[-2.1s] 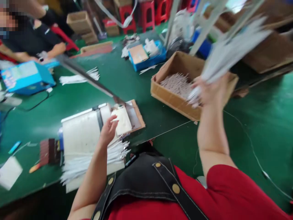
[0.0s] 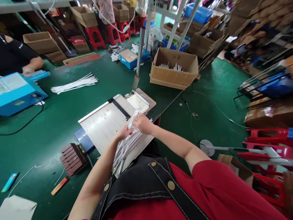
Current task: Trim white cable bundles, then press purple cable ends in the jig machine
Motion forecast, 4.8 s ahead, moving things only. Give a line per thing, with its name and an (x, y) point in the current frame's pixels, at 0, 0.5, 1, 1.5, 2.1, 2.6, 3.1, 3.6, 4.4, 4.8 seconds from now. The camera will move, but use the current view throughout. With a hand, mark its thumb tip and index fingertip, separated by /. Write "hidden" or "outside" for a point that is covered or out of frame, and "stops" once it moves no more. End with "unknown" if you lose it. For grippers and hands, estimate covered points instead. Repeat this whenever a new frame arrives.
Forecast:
thick white cable bundle: (128, 130) (90, 132) (98, 101) (90, 114) (111, 115) (111, 115) (114, 118) (108, 117) (140, 108) (151, 95)
left hand: (134, 130)/(131, 132) (97, 127)/(99, 127) (113, 122)/(114, 123) unknown
right hand: (132, 126)/(132, 126) (134, 142)/(130, 133) (75, 113)/(83, 110) (80, 125)/(79, 126) (87, 128)/(91, 124) (85, 126)/(90, 123) (89, 125)/(93, 119) (85, 123)/(88, 119) (138, 85)/(140, 84) (155, 85)/(155, 83)

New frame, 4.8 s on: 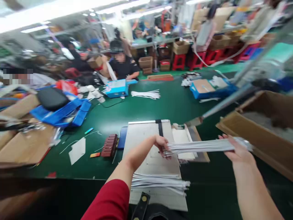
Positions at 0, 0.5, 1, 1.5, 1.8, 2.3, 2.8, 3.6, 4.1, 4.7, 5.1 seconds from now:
thick white cable bundle: (206, 147) (195, 135) (194, 135) (193, 136) (188, 137) stops
left hand: (169, 154)/(170, 154) (169, 140)/(165, 131) (172, 144)/(165, 132) (172, 142)/(165, 132) (155, 132)/(146, 128) (160, 132)/(152, 125) (161, 136)/(152, 128) (162, 138)/(149, 128) (161, 139)/(148, 128) (161, 133)/(148, 127) (159, 132)/(147, 124)
right hand: (223, 137)/(225, 135) (211, 131)/(214, 129) (206, 131)/(209, 130) (224, 131)/(216, 129) (220, 132)/(218, 129) (225, 133)/(221, 130) (232, 137)/(220, 130) (232, 135)/(220, 130) (233, 135)/(220, 130) stops

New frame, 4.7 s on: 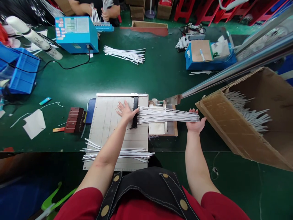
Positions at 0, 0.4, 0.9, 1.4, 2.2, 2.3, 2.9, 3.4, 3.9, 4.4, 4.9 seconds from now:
thick white cable bundle: (168, 116) (167, 115) (168, 116) (168, 115) (168, 115) (168, 115) (168, 115) (164, 115) (161, 114) (166, 117) (170, 116)
guillotine cutter lever arm: (233, 72) (233, 72) (233, 72) (233, 72) (233, 72) (233, 72) (233, 72) (233, 72) (220, 81) (171, 152) (227, 69)
left hand: (138, 110)/(124, 102) (136, 108)/(122, 99) (139, 113)/(126, 100) (138, 115)/(125, 103) (139, 120)/(128, 105) (139, 121)/(129, 107) (147, 121)/(140, 106) (149, 117)/(142, 106) (150, 116)/(142, 105) (151, 116)/(143, 105) (155, 120)/(157, 104)
right hand: (207, 116)/(198, 111) (207, 118)/(197, 111) (207, 117)/(197, 111) (207, 115)/(198, 110) (208, 116)/(197, 110) (208, 116)/(197, 110) (208, 116)/(197, 111) (209, 115)/(202, 113) (274, 13)/(218, 61) (183, 176)/(179, 167) (178, 135)/(189, 118)

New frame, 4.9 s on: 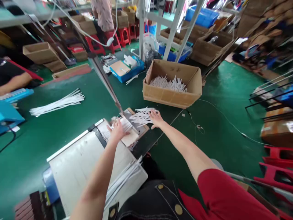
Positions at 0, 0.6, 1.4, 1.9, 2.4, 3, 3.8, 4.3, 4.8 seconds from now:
thick white cable bundle: (135, 120) (130, 127) (143, 118) (172, 80) hidden hidden hidden hidden hidden
thin white cable bundle: (120, 182) (120, 182) (120, 182) (120, 182) (113, 192) (107, 199) (97, 209) outside outside
left hand: (127, 133)/(118, 120) (128, 133)/(129, 133) (144, 120)/(138, 113) (105, 177)/(99, 170) (115, 197)/(113, 185) (112, 200)/(111, 202) (101, 219)/(110, 202) (101, 213)/(107, 195) (110, 197)/(113, 194)
right hand: (152, 128)/(148, 111) (146, 118)/(144, 118) (142, 125)/(140, 121) (167, 78)/(172, 76) (134, 174)/(129, 169) (132, 166)/(129, 160) (100, 165)/(100, 165) unknown

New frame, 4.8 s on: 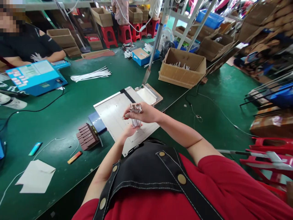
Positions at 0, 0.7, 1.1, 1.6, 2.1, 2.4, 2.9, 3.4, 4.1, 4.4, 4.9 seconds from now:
thin white cable bundle: (136, 115) (158, 93) (153, 86) (151, 87) (151, 88) (151, 86) (150, 88) (149, 89) (151, 88) stops
guillotine cutter lever arm: (154, 50) (154, 50) (154, 50) (154, 50) (154, 50) (154, 50) (154, 50) (153, 45) (165, 92) (166, 92) (170, 75)
left hand: (141, 126)/(142, 126) (144, 112)/(144, 115) (135, 101)/(133, 102) (137, 105)/(129, 100) (136, 107)/(124, 102) (141, 104)/(133, 99) (140, 103)/(132, 99) (141, 101)/(132, 98) (141, 101)/(132, 97) (141, 101)/(132, 98) (138, 98)/(130, 97)
right hand: (124, 118)/(125, 119) (165, 86)/(164, 87) (160, 83)/(160, 83) (157, 85)/(157, 84) (157, 85)/(156, 84) (157, 86)/(156, 85) (157, 89)/(157, 91) (147, 37)/(149, 45) (172, 100)/(169, 103) (172, 101)/(169, 104) (169, 84)/(167, 85)

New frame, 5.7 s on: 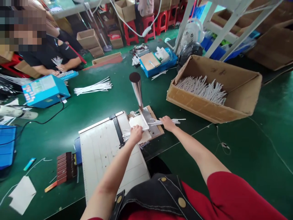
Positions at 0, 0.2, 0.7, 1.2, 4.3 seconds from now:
thin white cable bundle: (149, 127) (156, 126) (162, 139) (243, 87) hidden
loose white cable bundle: (93, 87) (93, 87) (93, 87) (93, 87) (44, 132)
left hand: (141, 131)/(141, 130) (145, 131)/(146, 133) (157, 133)/(156, 131) (147, 163)/(147, 157) unknown
right hand: (162, 122)/(159, 119) (164, 123)/(161, 124) (161, 143)/(159, 138) (238, 81)/(259, 57) (52, 129)/(48, 129)

